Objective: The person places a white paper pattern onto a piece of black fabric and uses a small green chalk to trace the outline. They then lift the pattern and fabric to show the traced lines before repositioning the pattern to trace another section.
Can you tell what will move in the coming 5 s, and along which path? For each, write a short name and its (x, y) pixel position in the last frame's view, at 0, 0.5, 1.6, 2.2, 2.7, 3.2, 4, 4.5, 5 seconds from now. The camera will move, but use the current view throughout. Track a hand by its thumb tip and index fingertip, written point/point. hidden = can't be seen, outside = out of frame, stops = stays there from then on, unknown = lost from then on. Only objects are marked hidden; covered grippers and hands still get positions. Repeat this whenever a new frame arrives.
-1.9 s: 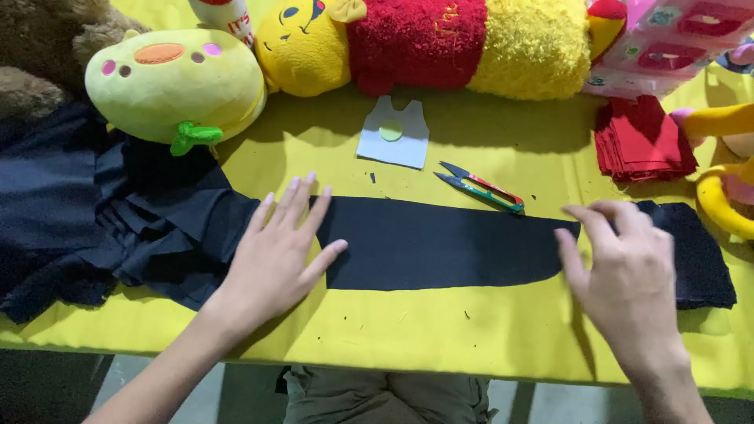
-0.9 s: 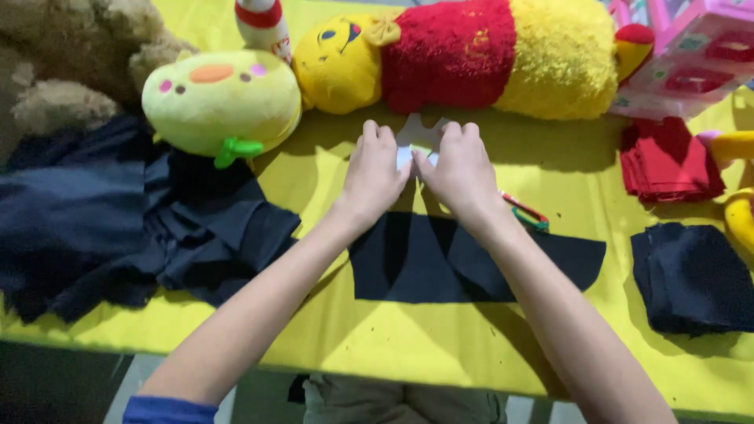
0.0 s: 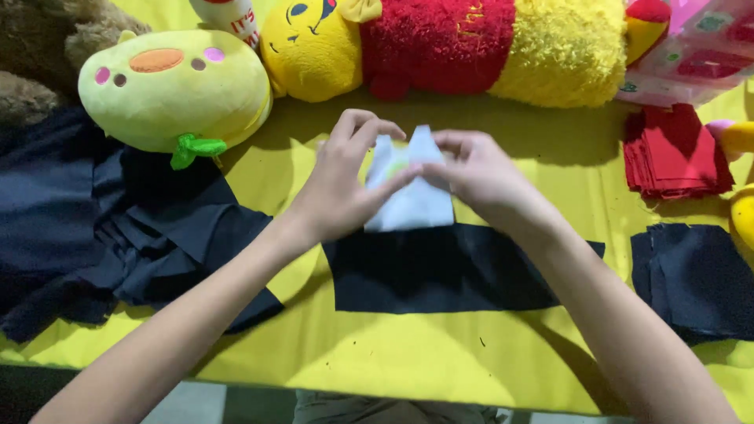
white paper vest pattern: (409, 186) (400, 241) (392, 238) (387, 248) (384, 247) (391, 252) (363, 249) stops
round light green chalk: (401, 174) (400, 233) (452, 193) (455, 189) (453, 191) (451, 192) (408, 284) stops
left hand: (417, 169)/(402, 135) (368, 249)/(388, 227) (365, 271)/(377, 241) (362, 289)/(379, 257) (357, 294)/(380, 252) (369, 279)/(386, 261) (352, 266)/(371, 234) (346, 285)/(378, 239) (343, 293)/(377, 240)
right hand: (414, 171)/(411, 148) (418, 241)/(418, 213) (474, 183)/(465, 197) (475, 182)/(466, 194) (474, 183)/(466, 196) (474, 183)/(466, 195) (422, 297)/(424, 286) (423, 286)/(424, 280) (417, 293)/(425, 284)

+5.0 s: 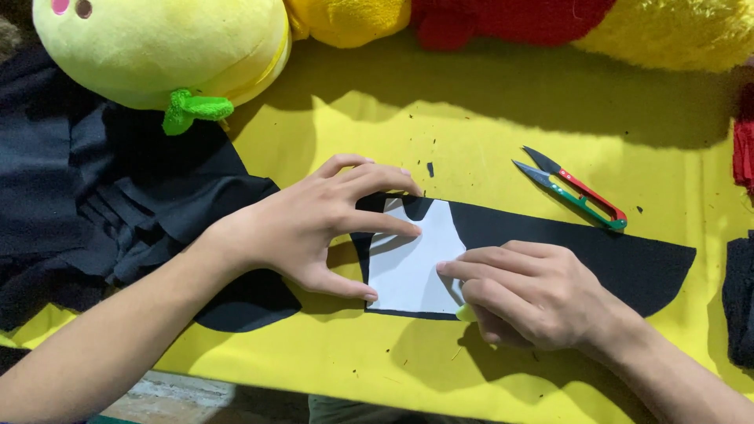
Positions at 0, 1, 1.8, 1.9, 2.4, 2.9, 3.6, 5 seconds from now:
white paper vest pattern: (415, 261) (422, 258) (420, 260) (421, 261) (423, 261) (539, 270) stops
round light green chalk: (470, 312) (486, 261) (493, 248) (502, 243) (491, 253) (553, 256) (529, 269) (563, 279)
left hand: (376, 301)/(421, 238) (401, 304)/(440, 242) (400, 305)/(439, 243) (400, 306)/(439, 245) (400, 305)/(442, 244) (517, 316)/(538, 249) (466, 296)/(504, 252) (477, 304)/(492, 271)
right hand: (474, 315)/(478, 297) (490, 244)/(511, 263) (506, 226)/(522, 251) (515, 222)/(528, 250) (502, 233)/(511, 256) (566, 230)/(570, 254) (540, 253)/(544, 265) (569, 267)/(565, 273)

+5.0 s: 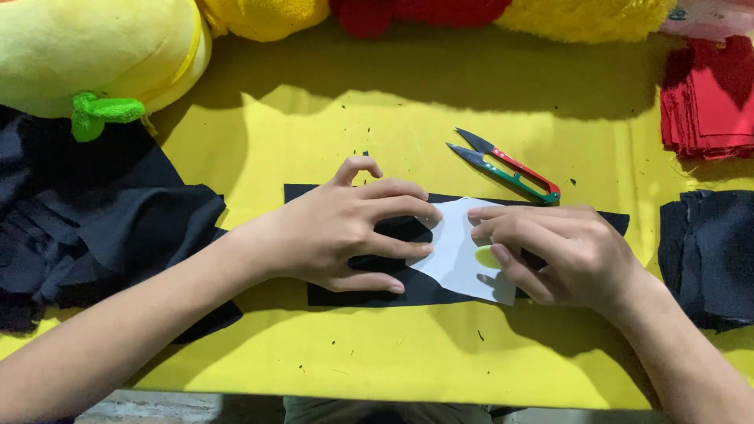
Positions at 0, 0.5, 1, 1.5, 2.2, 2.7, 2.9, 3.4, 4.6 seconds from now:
white paper vest pattern: (467, 249) (460, 251) (474, 251) (476, 246) (475, 247) (424, 239) (408, 241) (354, 223) (376, 252)
round light green chalk: (490, 256) (484, 260) (540, 197) (553, 191) (528, 201) (481, 269) (466, 293) (486, 224) (453, 233)
long black fabric strip: (445, 247) (445, 247) (445, 247) (445, 247) (445, 247) (445, 247) (445, 247) (455, 244) (466, 236)
left hand: (407, 288)/(424, 255) (415, 294)/(447, 222) (438, 291)/(462, 248) (437, 283)/(453, 245) (436, 284)/(453, 245) (397, 252)/(401, 222) (394, 263)/(419, 210) (336, 247)/(348, 196) (332, 258)/(375, 234)
right hand: (494, 244)/(493, 251) (487, 249)/(492, 255) (570, 172)/(566, 196) (585, 167)/(581, 194) (548, 179)/(553, 196) (486, 254)/(461, 248) (471, 277)/(481, 284) (494, 214)/(496, 212) (471, 225)/(457, 217)

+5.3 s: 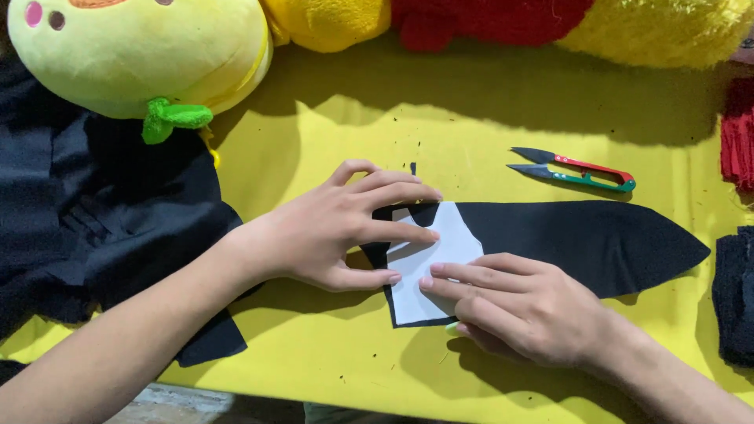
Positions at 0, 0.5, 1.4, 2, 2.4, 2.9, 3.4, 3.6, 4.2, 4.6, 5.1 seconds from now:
round light green chalk: (458, 329) (457, 328) (499, 241) (505, 232) (498, 233) (496, 236) stops
left hand: (400, 278)/(432, 244) (405, 299)/(430, 270) (448, 326)/(455, 266) (485, 330)/(474, 253) (444, 285)/(462, 261) (442, 299)/(463, 268) (430, 290)/(467, 270) (427, 291)/(466, 269) (443, 304)/(458, 285) stops
right hand: (457, 324)/(452, 307) (455, 323)/(452, 310) (511, 221)/(503, 244) (507, 224)/(516, 237) (501, 224)/(509, 241) (500, 226)/(510, 241) (500, 228)/(517, 250) (496, 230)/(517, 250) (492, 231)/(515, 250) (493, 231)/(517, 250) (500, 227)/(515, 250)

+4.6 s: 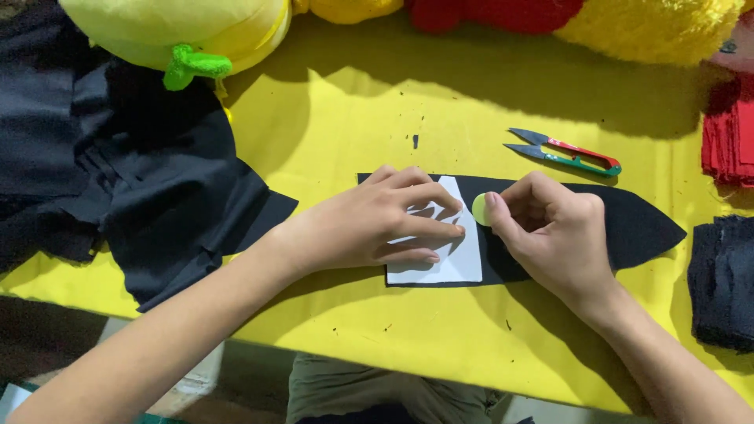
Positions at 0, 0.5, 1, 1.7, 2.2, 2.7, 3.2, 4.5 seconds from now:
round light green chalk: (485, 208) (490, 206) (491, 208) (488, 207) (487, 206) (466, 186) (484, 157) (425, 162)
left hand: (436, 265)/(455, 245) (439, 264)/(454, 246) (444, 255)/(458, 234) (439, 255)/(459, 234) (440, 253)/(458, 234) (431, 236)/(454, 231) (411, 239)/(460, 229) (419, 247)/(457, 230)
right hand: (489, 199)/(509, 217) (495, 194)/(508, 216) (493, 197)/(511, 219) (490, 198)/(508, 217) (488, 200)/(508, 217) (470, 174)/(490, 192) (480, 143)/(493, 164) (435, 163)/(440, 160)

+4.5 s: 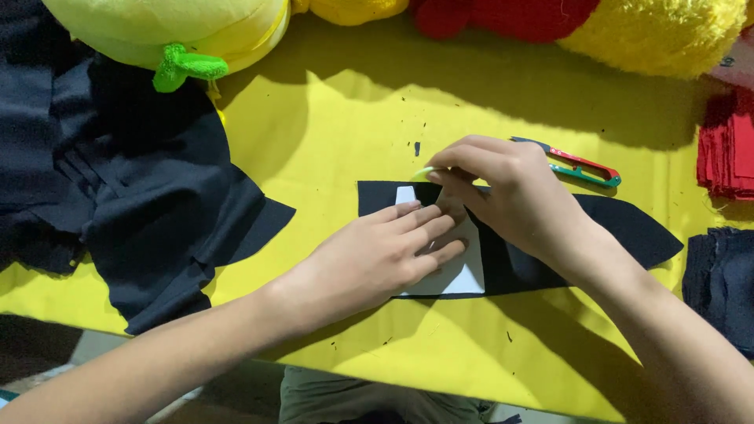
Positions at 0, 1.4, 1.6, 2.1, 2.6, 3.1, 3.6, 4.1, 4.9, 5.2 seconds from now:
round light green chalk: (425, 173) (438, 205) (433, 218) (425, 195) (418, 188) (416, 164) (406, 182) (431, 185) (471, 190) (470, 196)
right hand: (436, 174)/(440, 171) (490, 220)/(444, 200) (474, 227)/(440, 211) (431, 198)/(429, 193) (423, 179)/(423, 188) (417, 160)/(418, 162) (420, 176)/(417, 178) (394, 169)/(398, 172) (473, 182)/(483, 187) (474, 190)/(481, 194)

